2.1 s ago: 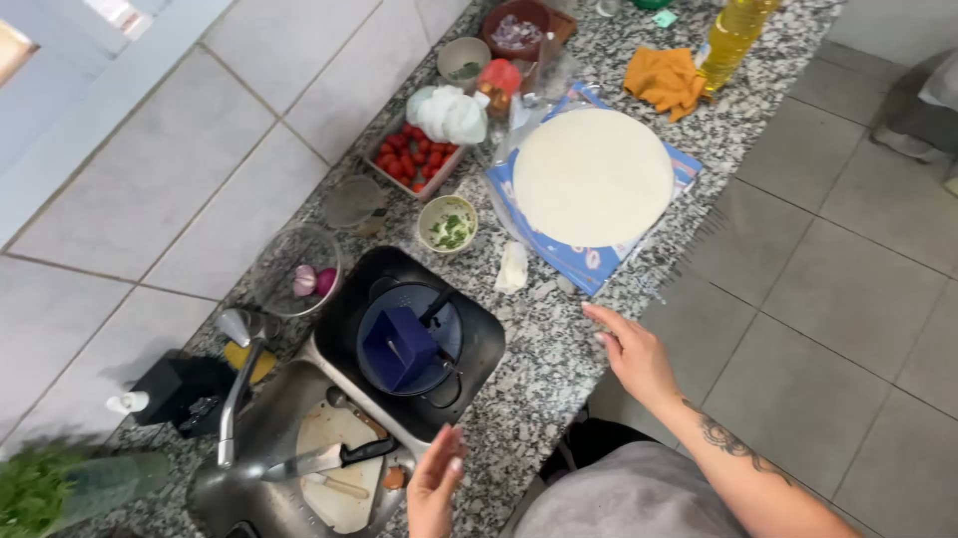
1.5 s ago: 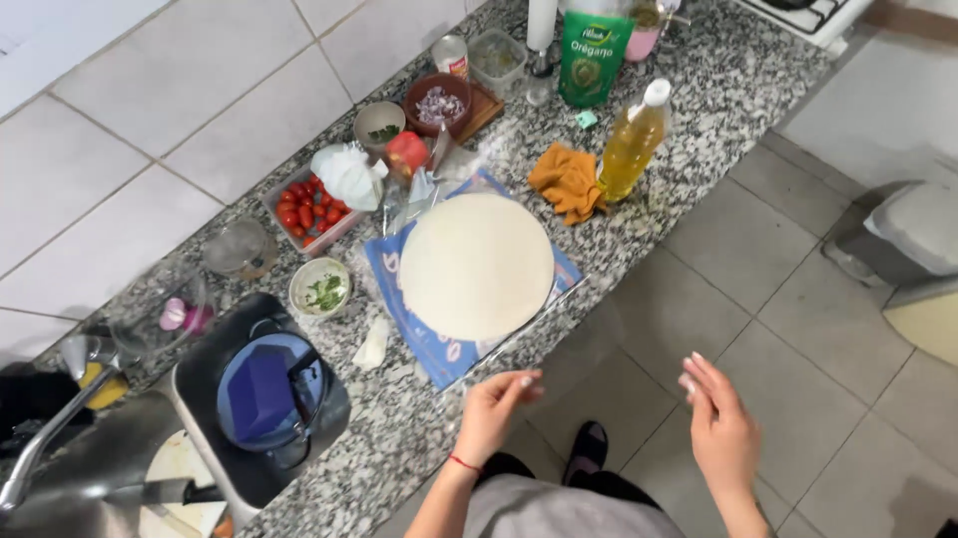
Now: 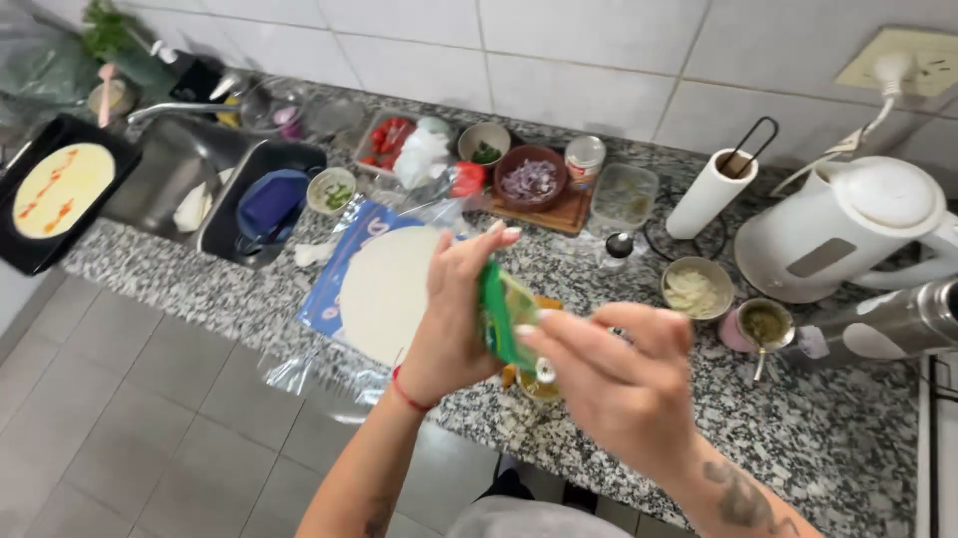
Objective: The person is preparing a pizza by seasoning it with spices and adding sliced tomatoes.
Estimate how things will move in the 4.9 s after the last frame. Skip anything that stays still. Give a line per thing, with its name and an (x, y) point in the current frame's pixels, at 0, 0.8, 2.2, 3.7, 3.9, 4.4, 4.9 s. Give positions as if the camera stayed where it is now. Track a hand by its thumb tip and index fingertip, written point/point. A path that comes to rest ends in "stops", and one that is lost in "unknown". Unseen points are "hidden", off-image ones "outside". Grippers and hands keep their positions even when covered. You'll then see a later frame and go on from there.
green oregano pouch: (512, 321) outside outside outside stops
left hand: (527, 329)/(494, 227) outside outside outside stops
right hand: (550, 351)/(531, 335) outside outside outside outside outside outside

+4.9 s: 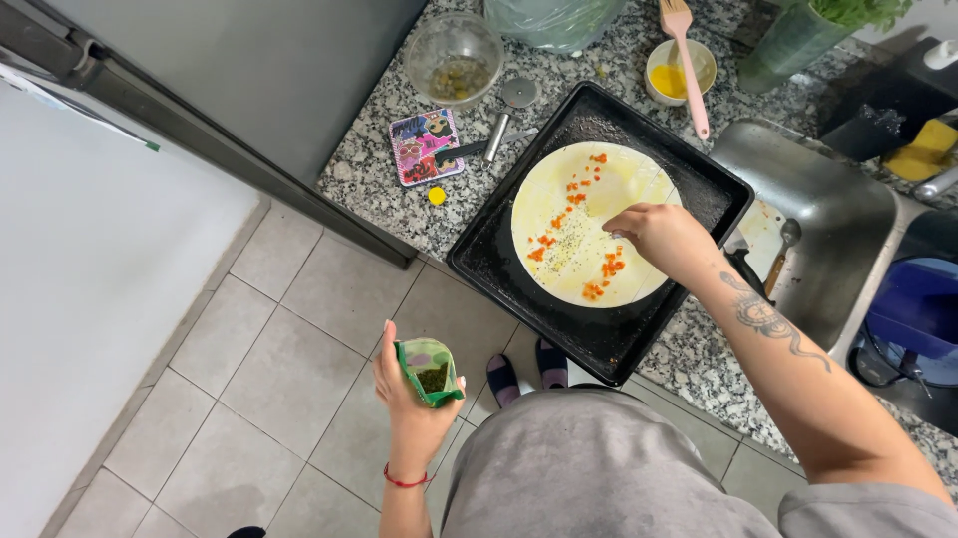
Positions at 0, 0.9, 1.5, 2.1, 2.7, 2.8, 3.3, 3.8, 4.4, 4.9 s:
green oregano pouch: (430, 372) (434, 373) (432, 372) (429, 375) (492, 343) (505, 342) (459, 334) (543, 339) (468, 353) (461, 358)
left hand: (460, 380)/(387, 328) (466, 382)/(394, 328) (463, 383)/(393, 328) (461, 385)/(391, 330) (512, 364)/(459, 287) (525, 350)/(474, 286) (533, 348)/(575, 323) (572, 361)/(550, 282) (491, 372)/(436, 304) (485, 375)/(426, 310)
right hand: (622, 233)/(612, 227) (613, 278)/(589, 271) (628, 239)/(608, 233) (593, 256)/(565, 252) (573, 294)/(564, 276) (561, 341)/(537, 330) (543, 382)/(547, 378) (571, 370)/(572, 362) (621, 192)/(613, 182) (618, 185)/(610, 177)

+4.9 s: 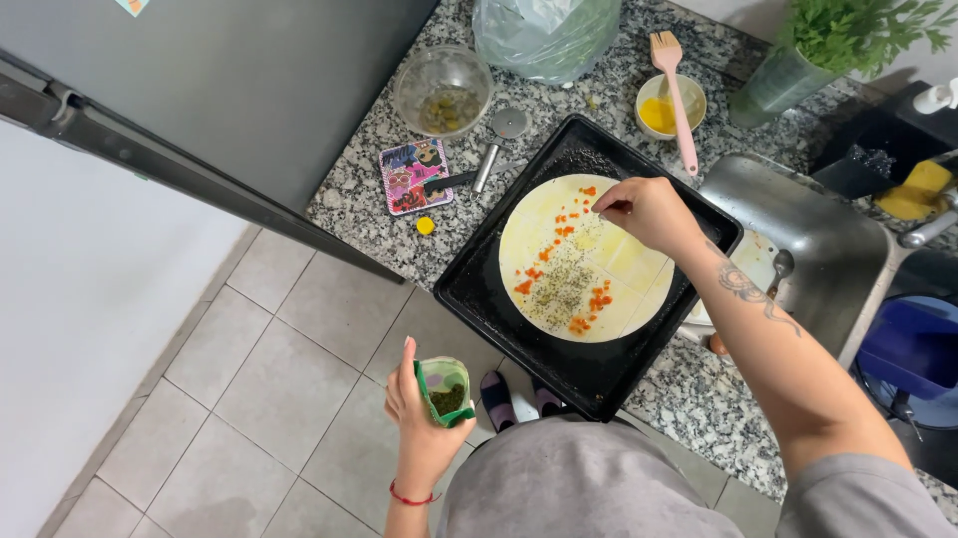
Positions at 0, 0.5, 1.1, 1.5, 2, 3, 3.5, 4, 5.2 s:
green oregano pouch: (445, 392) (443, 394) (444, 395) (446, 396) (444, 402) (425, 390) (458, 394) (508, 381) (457, 397)
left hand: (469, 408)/(409, 344) (464, 410)/(408, 345) (465, 412)/(407, 346) (467, 412)/(411, 347) (466, 418)/(409, 352) (510, 401)/(547, 377) (515, 415)/(532, 367) (523, 410)/(489, 324) (478, 415)/(428, 348)
right hand: (607, 216)/(598, 208) (613, 209)/(603, 200) (648, 196)/(637, 188) (628, 239)/(612, 232) (646, 209)/(627, 203) (533, 436)/(540, 431) (537, 434)/(543, 428) (564, 328)/(553, 321) (645, 247)/(636, 238)

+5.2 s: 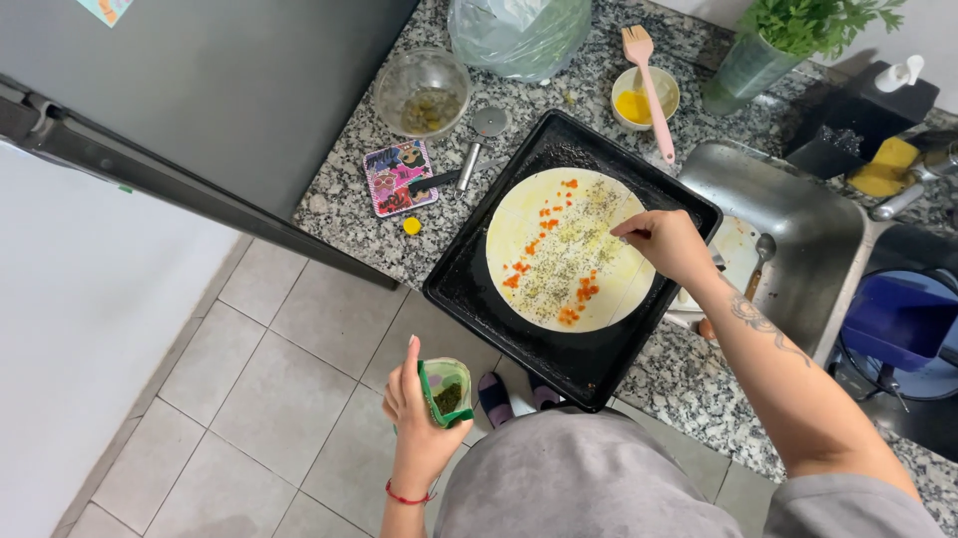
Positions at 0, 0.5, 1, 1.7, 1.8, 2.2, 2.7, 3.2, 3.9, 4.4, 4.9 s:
green oregano pouch: (445, 392) (443, 393) (443, 391) (438, 391) (436, 394) (432, 400) (423, 406) (429, 397) (422, 408) stops
left hand: (467, 409)/(414, 344) (466, 406)/(412, 344) (463, 407)/(411, 342) (458, 407)/(402, 345) (458, 409)/(401, 347) (453, 415)/(395, 355) (441, 423)/(382, 362) (449, 415)/(392, 350) (440, 425)/(381, 364) (440, 423)/(381, 361) (464, 438)/(382, 352)
right hand: (625, 236)/(617, 228) (634, 222)/(625, 213) (639, 213)/(631, 205) (633, 226)/(623, 218) (633, 219)/(625, 210) (619, 210)/(612, 200) (630, 212)/(622, 203) (624, 193)/(619, 183) (602, 189)/(595, 181) (585, 221)/(580, 215) (574, 292)/(562, 271)

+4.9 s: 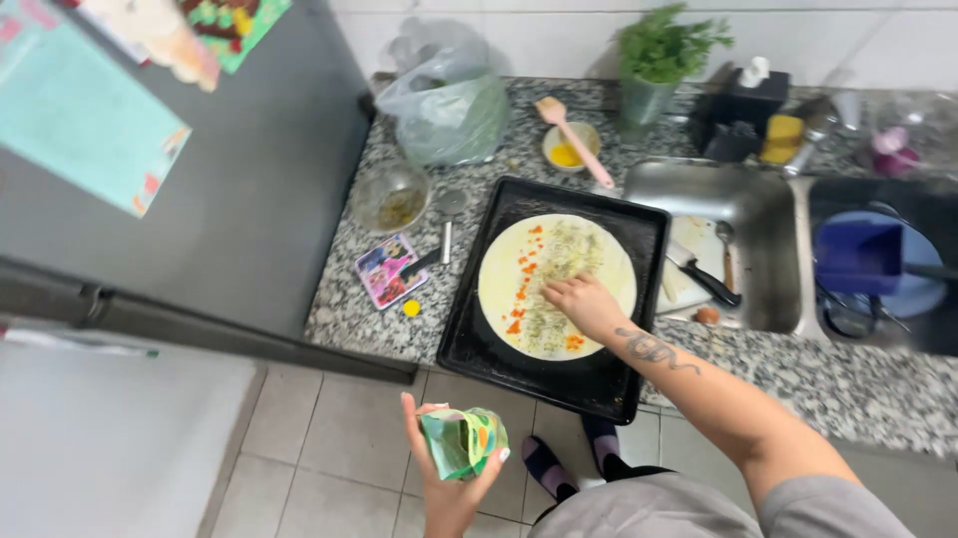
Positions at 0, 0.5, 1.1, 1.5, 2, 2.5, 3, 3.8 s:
green oregano pouch: (463, 442) (667, 386) outside outside outside outside stops
left hand: (501, 455)/(406, 398) (738, 432)/(659, 341) outside outside outside outside outside outside
right hand: (562, 303)/(546, 288) (745, 475)/(760, 396) outside outside outside outside outside outside

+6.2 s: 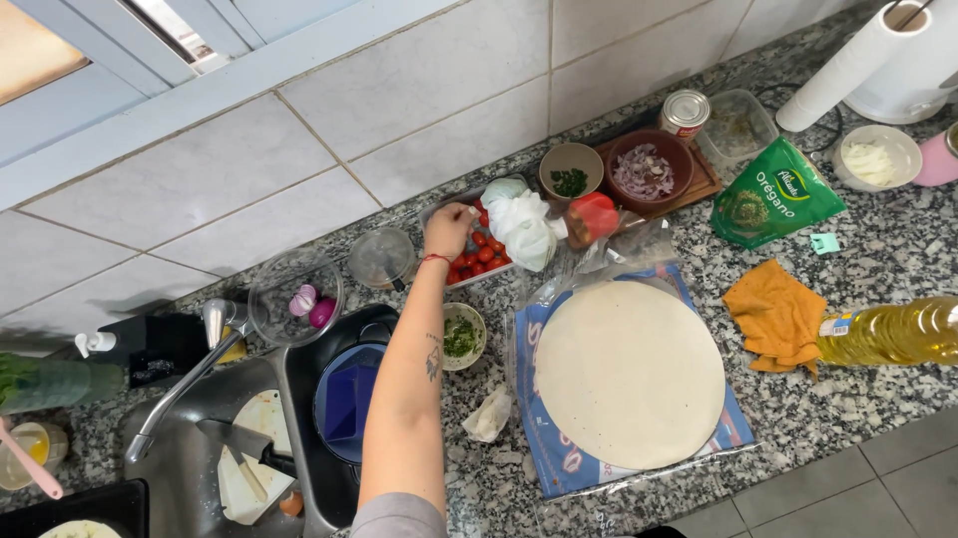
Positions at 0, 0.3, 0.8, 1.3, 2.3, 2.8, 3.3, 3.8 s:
pair of cherry tomatoes: hidden (480, 213) (474, 212) (445, 525) outside outside (74, 511) (455, 472)
small knife with cream handle: (241, 463) (241, 463) (241, 463) (241, 463) (241, 463) (244, 457) (477, 531) (521, 484)
left hand: (469, 209)/(474, 211) (481, 221)/(480, 209) (481, 222)/(473, 207) (437, 522)/(441, 501) outside outside (90, 520)/(84, 513) (454, 482)/(456, 459)

